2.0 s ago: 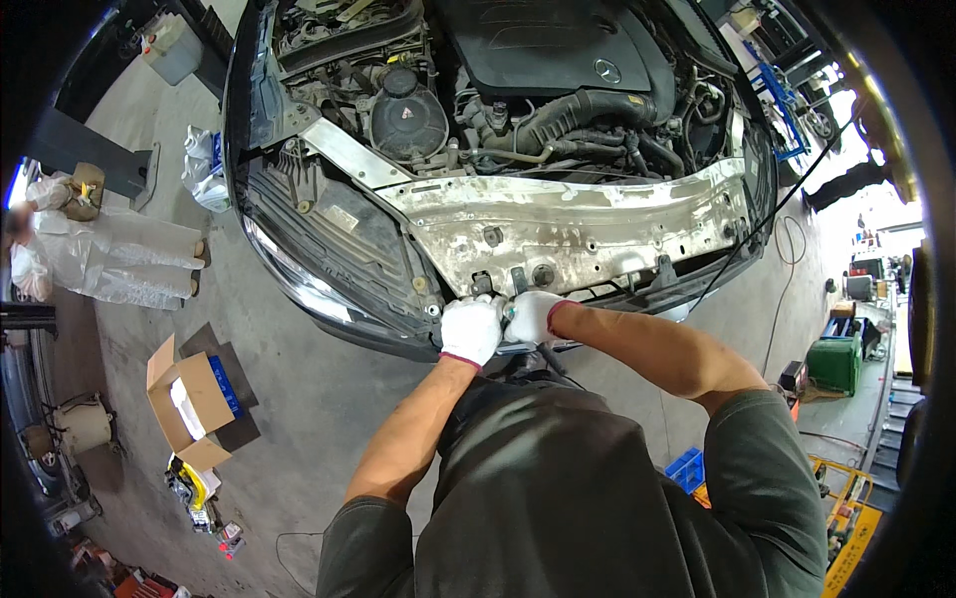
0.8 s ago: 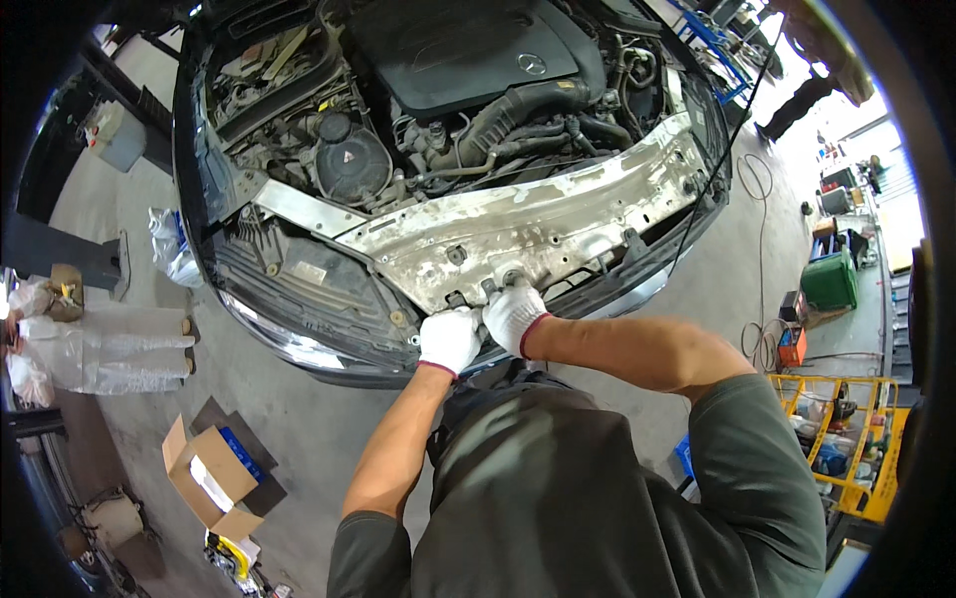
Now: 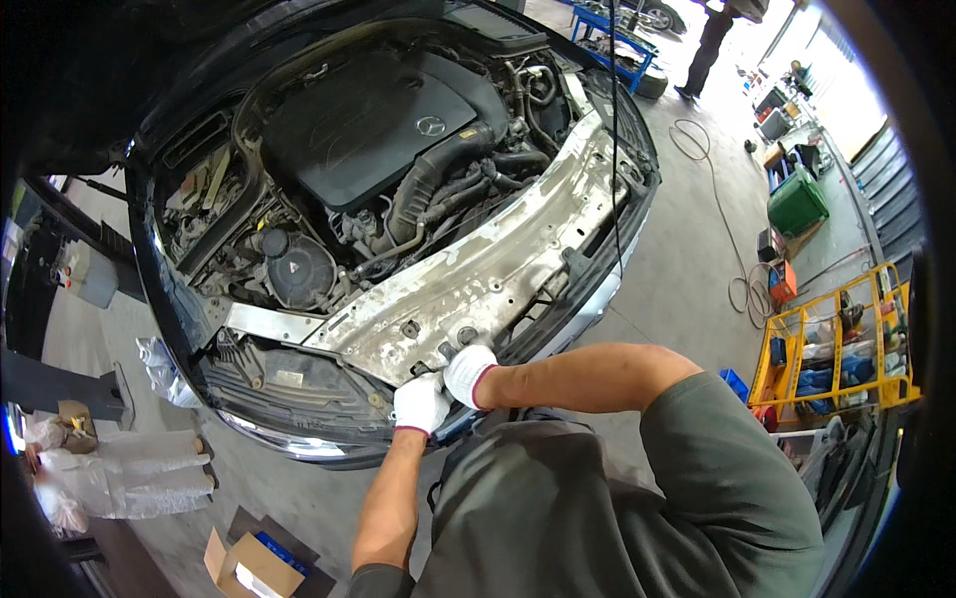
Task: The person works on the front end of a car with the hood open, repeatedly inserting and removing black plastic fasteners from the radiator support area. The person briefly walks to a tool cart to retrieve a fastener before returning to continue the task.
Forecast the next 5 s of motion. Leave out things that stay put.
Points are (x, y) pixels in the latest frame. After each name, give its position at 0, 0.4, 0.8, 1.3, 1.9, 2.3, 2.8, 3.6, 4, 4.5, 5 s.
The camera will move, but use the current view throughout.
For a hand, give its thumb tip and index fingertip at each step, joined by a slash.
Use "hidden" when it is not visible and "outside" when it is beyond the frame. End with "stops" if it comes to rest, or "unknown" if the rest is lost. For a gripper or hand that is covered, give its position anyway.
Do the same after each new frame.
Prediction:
ratchet wrench with black handle: (451, 386) (453, 385) (452, 384) (452, 386) (457, 393) (460, 397) (464, 402) (474, 401) (473, 403) (465, 395) (453, 355)
right hand: (462, 389)/(465, 385) (465, 391)/(466, 387) (462, 391)/(463, 387) (462, 395)/(462, 389) (456, 386)/(461, 382) (453, 388)/(456, 382) (449, 403)/(448, 400) (455, 396)/(454, 395) (452, 401)/(453, 400) (452, 398)/(452, 393) (448, 378)/(448, 371)

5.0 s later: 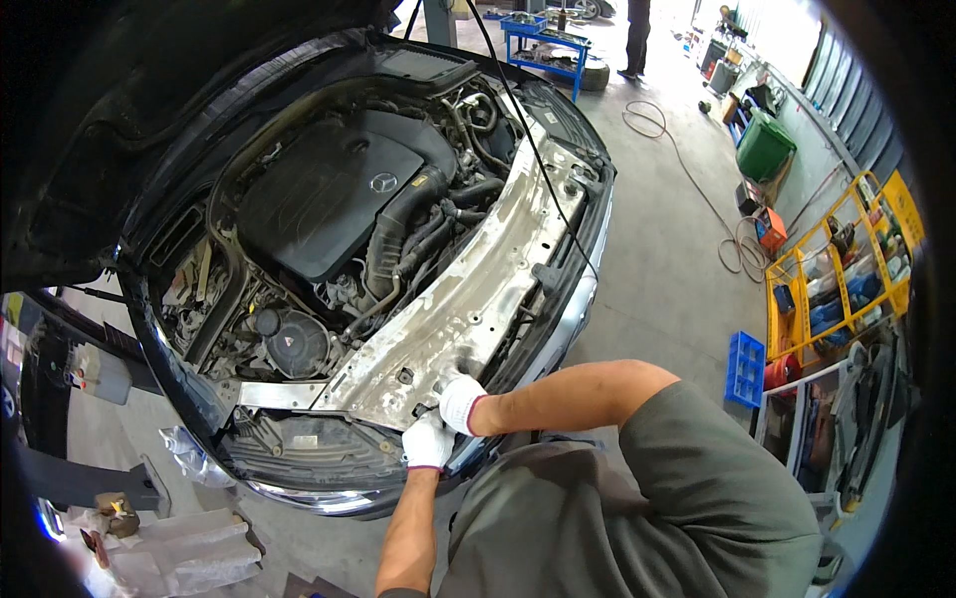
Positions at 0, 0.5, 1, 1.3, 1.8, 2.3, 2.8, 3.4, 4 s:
ratchet wrench with black handle: (451, 392) (449, 382) (452, 379) (451, 411) (453, 409) (442, 387) (453, 379) (459, 422) (496, 395)
right hand: (451, 414)/(450, 407) (453, 415)/(451, 412) (452, 413)/(453, 410) (457, 425)/(458, 420) (464, 426)/(467, 421) (444, 417)/(445, 411) (452, 420)/(455, 416) (453, 428)/(460, 417) (489, 406)/(497, 394)

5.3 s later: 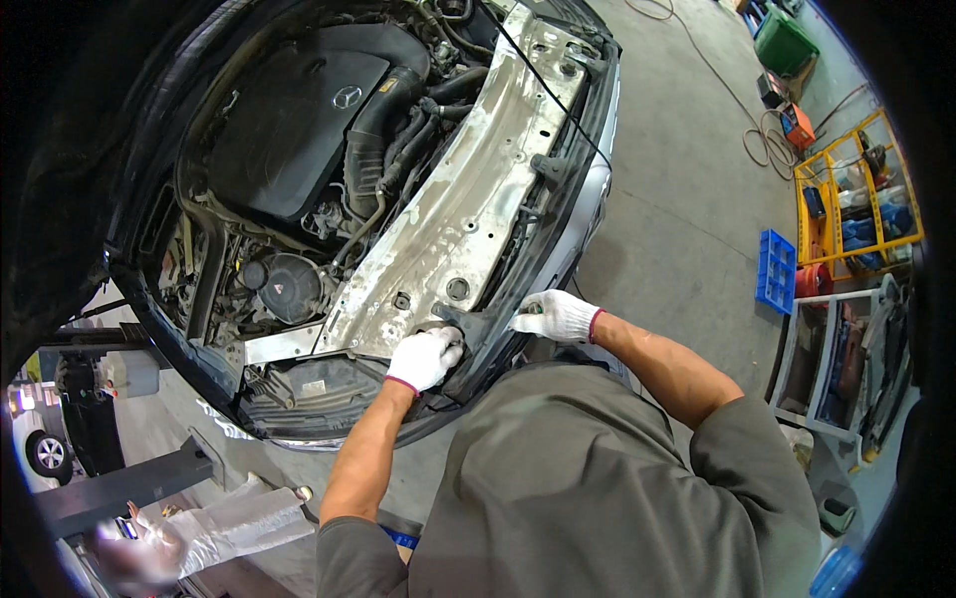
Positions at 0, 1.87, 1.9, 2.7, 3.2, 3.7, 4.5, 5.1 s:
ratchet wrench with black handle: (530, 311) (531, 317) (531, 317) (549, 340) (605, 338) (700, 271) (796, 373) (791, 388)
small metal bolt: hidden hidden hidden (389, 324) (439, 307) (613, 257) (792, 268) hidden
left hand: (462, 349)/(453, 339) (465, 347)/(460, 340) (465, 348)/(459, 341) (376, 308)/(392, 311) (427, 289)/(437, 289) (602, 255)/(608, 253) (794, 268)/(793, 270) (770, 271)/(761, 263)
right hand: (512, 325)/(523, 313) (514, 336)/(526, 325) (514, 336)/(525, 325) (538, 322)/(539, 324) (575, 307)/(567, 313) (654, 280)/(645, 282) (802, 344)/(791, 348) (787, 380)/(782, 383)

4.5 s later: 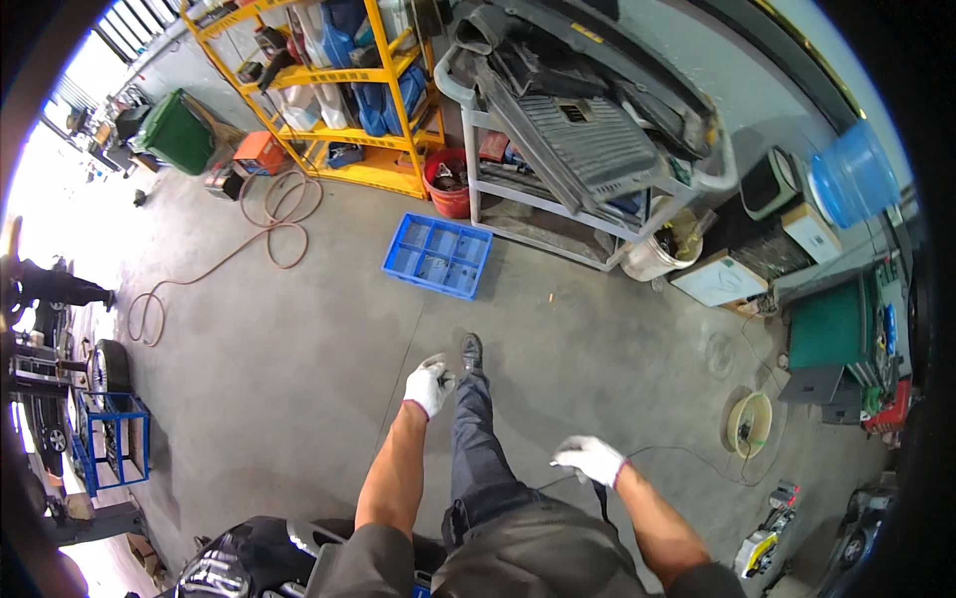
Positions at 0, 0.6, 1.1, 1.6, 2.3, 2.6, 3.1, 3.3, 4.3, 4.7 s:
ratchet wrench with black handle: (595, 481) (608, 392) (600, 373) (753, 419) (760, 484) (766, 447) (850, 408) (844, 419) (837, 410) (832, 415)
small chrome socket: hidden hidden hidden (761, 389) (843, 317) (857, 301) (873, 294) (872, 296) hidden hidden
left hand: (440, 362)/(442, 354) (439, 282)/(428, 290) (601, 363)/(594, 363) (769, 390)/(757, 386) (825, 342)/(817, 336) (859, 307)/(856, 301) (874, 297)/(872, 293) (873, 299)/(872, 295) (876, 280)/(874, 267) (874, 285)/(872, 270)
right hand: (558, 460)/(558, 458) (594, 377)/(597, 386) (606, 347)/(590, 365) (761, 388)/(753, 384) (768, 469)/(762, 471) (772, 434)/(767, 436) (853, 400)/(848, 403) (846, 409)/(842, 412) (839, 397)/(834, 401) (834, 404)/(829, 407)

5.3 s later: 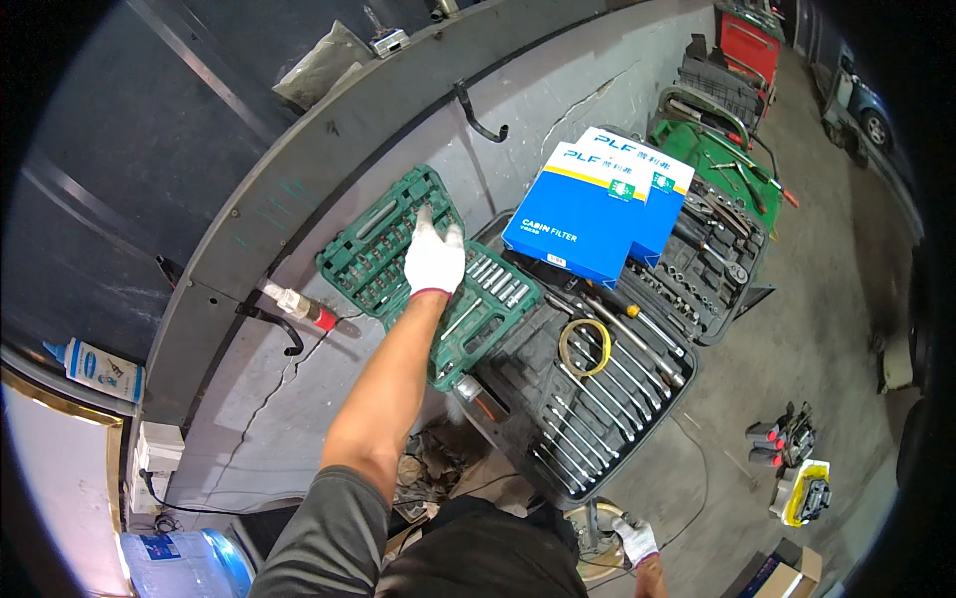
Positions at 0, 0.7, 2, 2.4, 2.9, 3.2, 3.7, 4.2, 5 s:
ratchet wrench with black handle: (624, 541) (633, 541) (625, 538) (622, 544) (628, 550) (621, 549) (631, 554) (597, 520) outside
small chrome bit socket: hidden hidden hidden hidden hidden (417, 268) (411, 262) (421, 348) outside
left hand: (455, 228)/(423, 212) (442, 288)/(404, 282) (409, 261)/(368, 249) (385, 247)/(377, 247) (380, 250)/(369, 253) (427, 269)/(399, 259) (419, 254)/(408, 255) (414, 350)/(411, 336) outside
right hand: (614, 523)/(612, 525) (622, 521)/(623, 530) (614, 515)/(615, 526) (614, 519)/(612, 530) (626, 525)/(621, 535) (617, 526)/(614, 534) (628, 529)/(625, 538) (590, 509)/(587, 497) outside

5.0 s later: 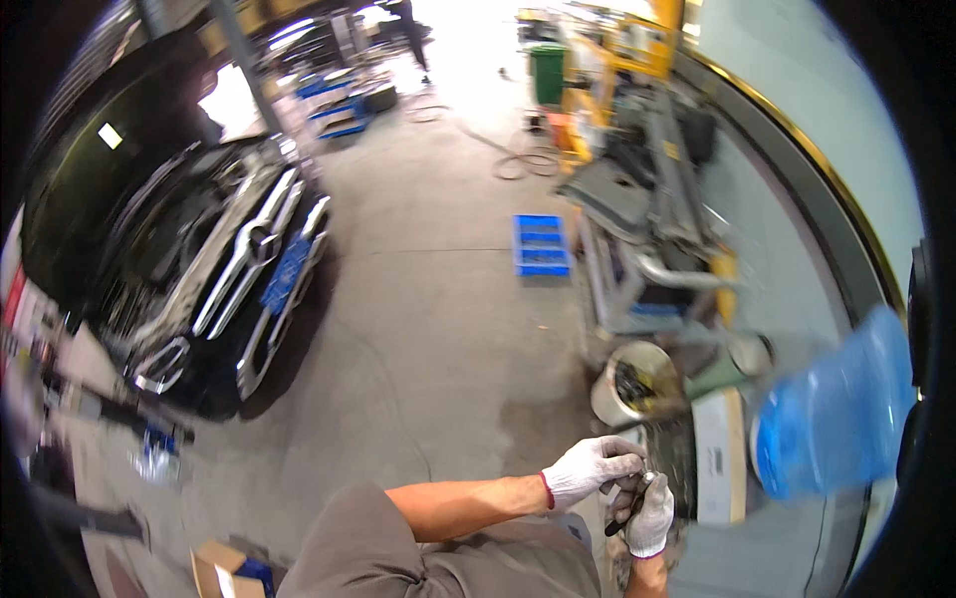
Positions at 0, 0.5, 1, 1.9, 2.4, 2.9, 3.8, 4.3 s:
ratchet wrench with black handle: (630, 505) (456, 293) (308, 265) (202, 294) (206, 297) (206, 296) (187, 307) (198, 286)
small chrome bit socket: (644, 466) (447, 275) (303, 277) (193, 303) (196, 308) (198, 306) hidden hidden
left hand: (638, 459)/(640, 457) (433, 271)/(440, 275) (298, 264)/(299, 264) (191, 303)/(193, 309) (195, 306)/(198, 313) (197, 309)/(199, 313) (195, 297)/(199, 305) (195, 296)/(197, 303)
right hand: (668, 475)/(628, 488) (460, 259)/(440, 302) (305, 269)/(325, 276) (201, 290)/(206, 288) (206, 292)/(211, 291) (203, 288)/(210, 287) (184, 304)/(185, 306) (193, 283)/(199, 288)

